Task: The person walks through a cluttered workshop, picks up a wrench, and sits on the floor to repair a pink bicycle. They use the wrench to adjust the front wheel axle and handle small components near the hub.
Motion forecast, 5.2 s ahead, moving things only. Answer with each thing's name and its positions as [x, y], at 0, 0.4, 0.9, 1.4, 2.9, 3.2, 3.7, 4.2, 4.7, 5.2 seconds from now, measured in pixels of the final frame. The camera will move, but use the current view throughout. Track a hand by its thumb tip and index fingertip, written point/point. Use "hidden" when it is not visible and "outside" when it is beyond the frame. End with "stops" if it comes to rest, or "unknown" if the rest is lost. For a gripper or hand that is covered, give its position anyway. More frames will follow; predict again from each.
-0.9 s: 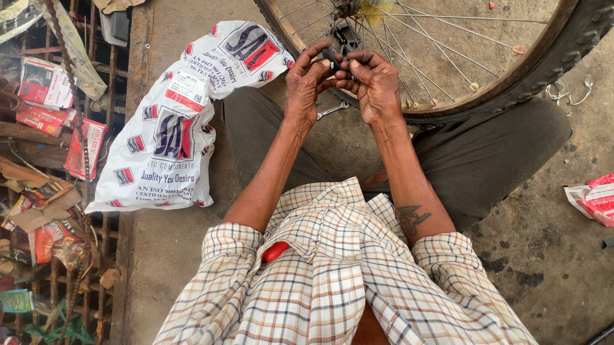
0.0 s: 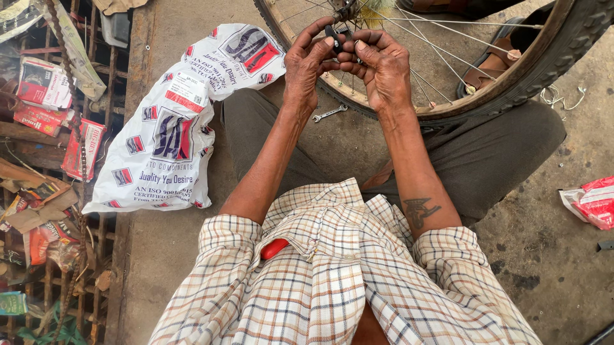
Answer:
small black brake pad: [334, 38] [334, 42] [334, 41] [335, 42] hidden [338, 49] [342, 37] [344, 50] stops
left hand: [331, 44]/[327, 22] [332, 46]/[328, 26] [333, 47]/[329, 26] [333, 48]/[329, 27] outside [326, 45]/[335, 33] [332, 30]/[336, 22] [341, 48]/[340, 39] stops
right hand: [359, 44]/[356, 38] [358, 48]/[356, 40] [358, 47]/[355, 40] [358, 48]/[354, 41] [380, 52]/[379, 44] [373, 55]/[372, 48] stops

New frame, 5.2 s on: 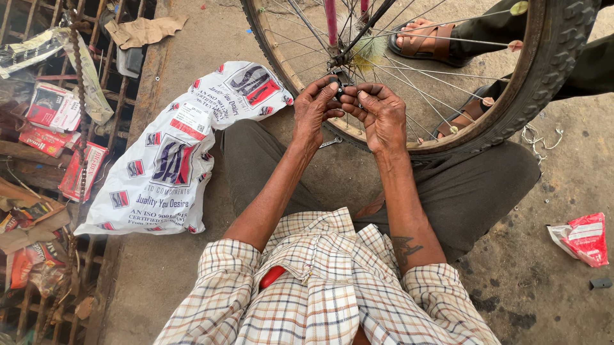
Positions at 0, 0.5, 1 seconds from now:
small black brake pad: [338, 88] [336, 88] outside
left hand: [334, 86]/[334, 78] [333, 84]/[331, 74] outside
right hand: [363, 94]/[361, 87] [361, 94]/[360, 87] [381, 95]/[379, 87]

